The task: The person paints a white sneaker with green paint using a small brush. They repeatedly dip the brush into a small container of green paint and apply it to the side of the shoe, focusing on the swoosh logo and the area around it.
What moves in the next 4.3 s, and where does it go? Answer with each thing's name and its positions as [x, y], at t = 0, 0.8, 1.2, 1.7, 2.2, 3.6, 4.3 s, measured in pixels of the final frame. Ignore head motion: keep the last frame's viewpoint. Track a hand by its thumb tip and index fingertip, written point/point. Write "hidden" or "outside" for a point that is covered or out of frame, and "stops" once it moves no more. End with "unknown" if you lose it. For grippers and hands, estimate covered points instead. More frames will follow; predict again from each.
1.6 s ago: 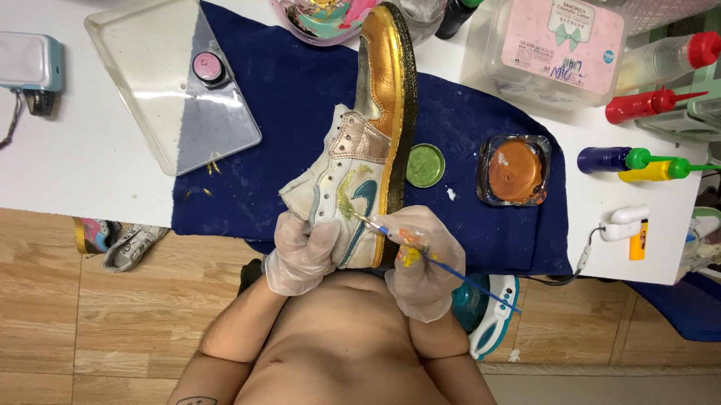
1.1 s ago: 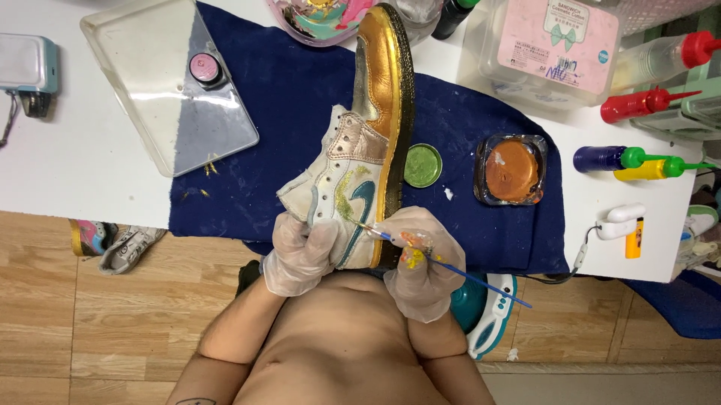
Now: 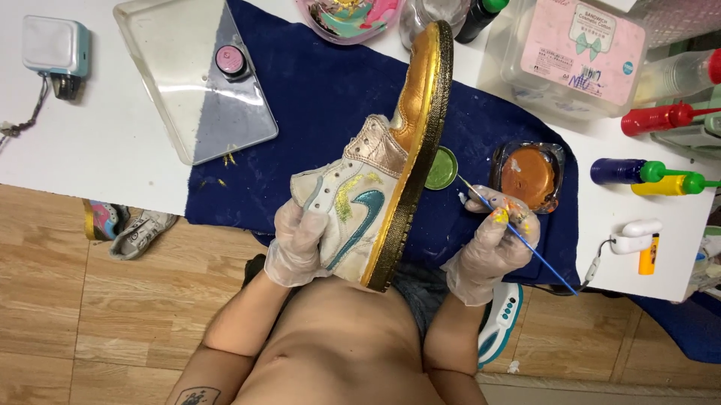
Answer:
white and gold sneaker: [377, 171] [290, 199] [333, 217] [338, 168] [355, 161] [361, 161] [361, 159]
left hand: [326, 211]/[331, 188] [252, 266]/[256, 236] [304, 271]/[297, 276] [344, 222]/[322, 242] [382, 229]/[357, 232] [383, 228]/[347, 247] [382, 228]/[348, 246]
right hand: [500, 210]/[492, 209] [497, 204]/[510, 195] [498, 211]/[500, 204] [498, 213]/[504, 208] [498, 212]/[500, 204] [493, 211]/[499, 198] [485, 207]/[494, 201]

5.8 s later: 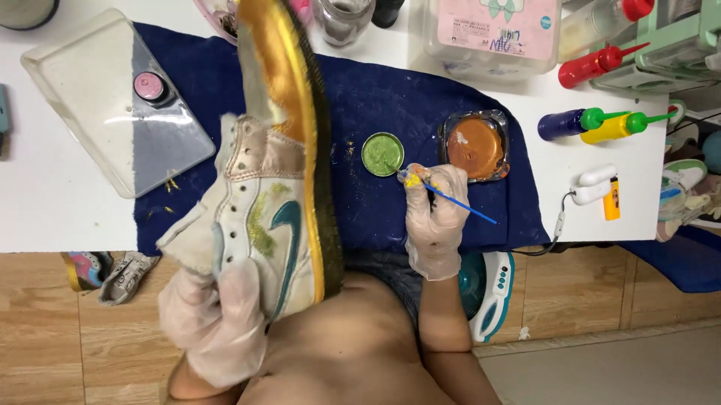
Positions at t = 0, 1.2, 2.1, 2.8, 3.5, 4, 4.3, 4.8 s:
white and gold sneaker: [270, 174] [414, 172] [460, 339] [432, 275] [412, 266] [408, 260] stops
thin blue paintbrush: [445, 196] [585, 265] outside [600, 281] [537, 267] [509, 237] [499, 234] [499, 243]
left hand: [238, 260]/[243, 240] [338, 206]/[350, 173] [447, 303]/[441, 310] [431, 252]/[424, 255] [409, 230]/[397, 241] [407, 226]/[397, 236] [403, 223]/[395, 232] [403, 231]/[396, 233]
right hand: [405, 175]/[409, 172] [460, 266]/[459, 243] [651, 365]/[637, 357] [563, 287]/[554, 283] [462, 262]/[483, 255] [455, 245]/[457, 248] [450, 239]/[447, 247] [446, 239]/[446, 250]

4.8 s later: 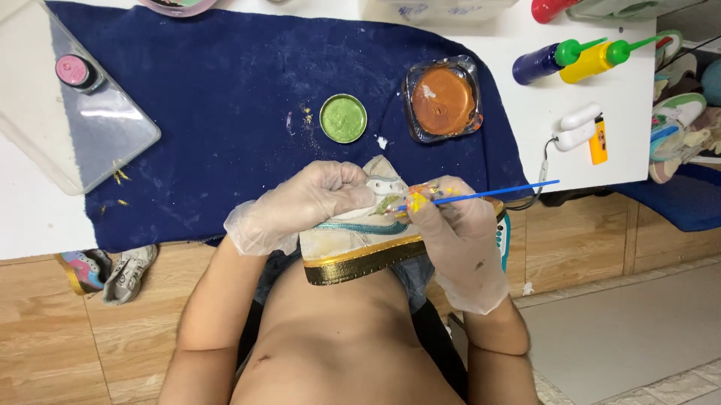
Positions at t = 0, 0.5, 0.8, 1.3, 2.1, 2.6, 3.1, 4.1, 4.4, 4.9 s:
thin blue paintbrush: [467, 197] [484, 200] [486, 202] [470, 227] [478, 230] [481, 221] [482, 213] [482, 220] [478, 217] [473, 214]
right hand: [412, 200]/[414, 211] [417, 196]/[423, 211] [417, 199]/[426, 215] [403, 203]/[411, 216] [412, 212]/[416, 213] [418, 205]/[418, 205] [440, 210]/[423, 215] [459, 220]/[436, 217] [450, 207]/[434, 211] [450, 201]/[434, 204]

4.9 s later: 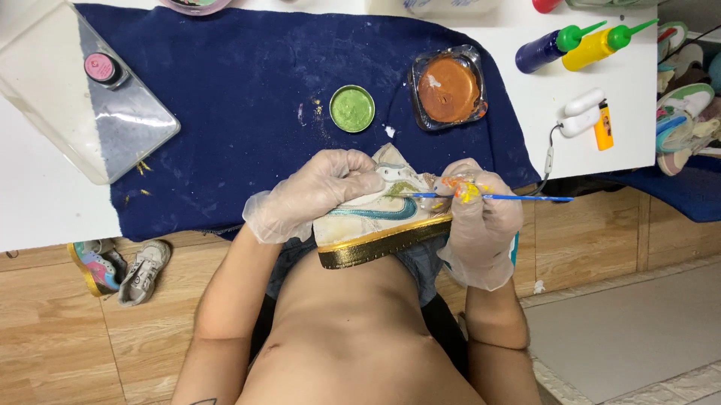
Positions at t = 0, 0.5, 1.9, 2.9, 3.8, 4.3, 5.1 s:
thin blue paintbrush: [480, 197] [486, 200] [490, 212] [485, 219] [490, 218] [488, 217] [485, 223]
right hand: [457, 184]/[441, 190] [461, 187]/[442, 196] [461, 200]/[442, 202] [453, 207]/[443, 211] [458, 211]/[445, 207] [461, 204]/[443, 207] [463, 207]/[445, 212]

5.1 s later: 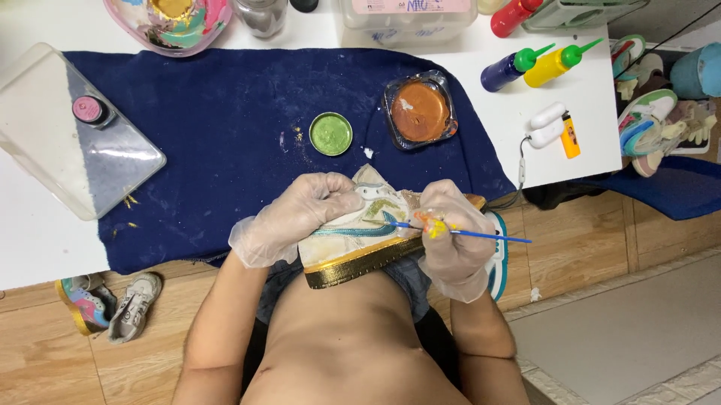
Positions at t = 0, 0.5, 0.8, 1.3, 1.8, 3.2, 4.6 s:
thin blue paintbrush: [455, 232] [460, 225] [459, 229] [458, 234] [460, 229] [380, 136] [383, 134]
right hand: [432, 218]/[419, 224] [439, 214]/[425, 218] [435, 218]/[422, 221] [433, 218]/[421, 224] [432, 216]/[422, 214] [358, 129]/[361, 127] [359, 135]/[365, 138]

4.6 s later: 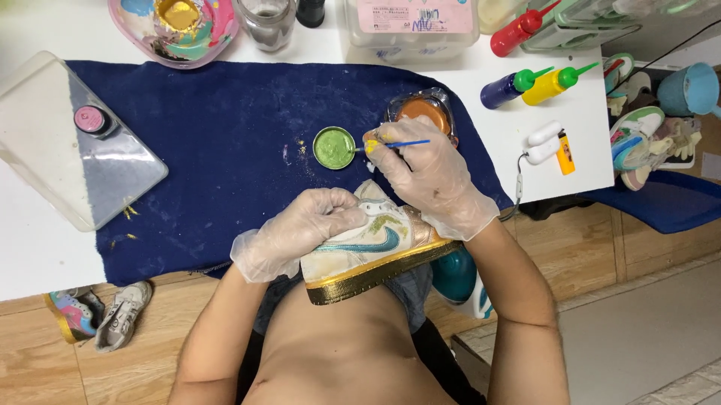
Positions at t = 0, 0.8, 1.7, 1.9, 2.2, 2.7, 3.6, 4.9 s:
thin blue paintbrush: [391, 145] [392, 148] [394, 144] [411, 139] [394, 144] [400, 141] [398, 142] [433, 144]
right hand: [368, 146]/[373, 148] [373, 146]/[378, 148] [376, 140]/[379, 142] [380, 140]/[378, 142] [373, 143]/[372, 144] [373, 141]/[373, 144] [374, 141]/[381, 149] [397, 145]/[393, 148]

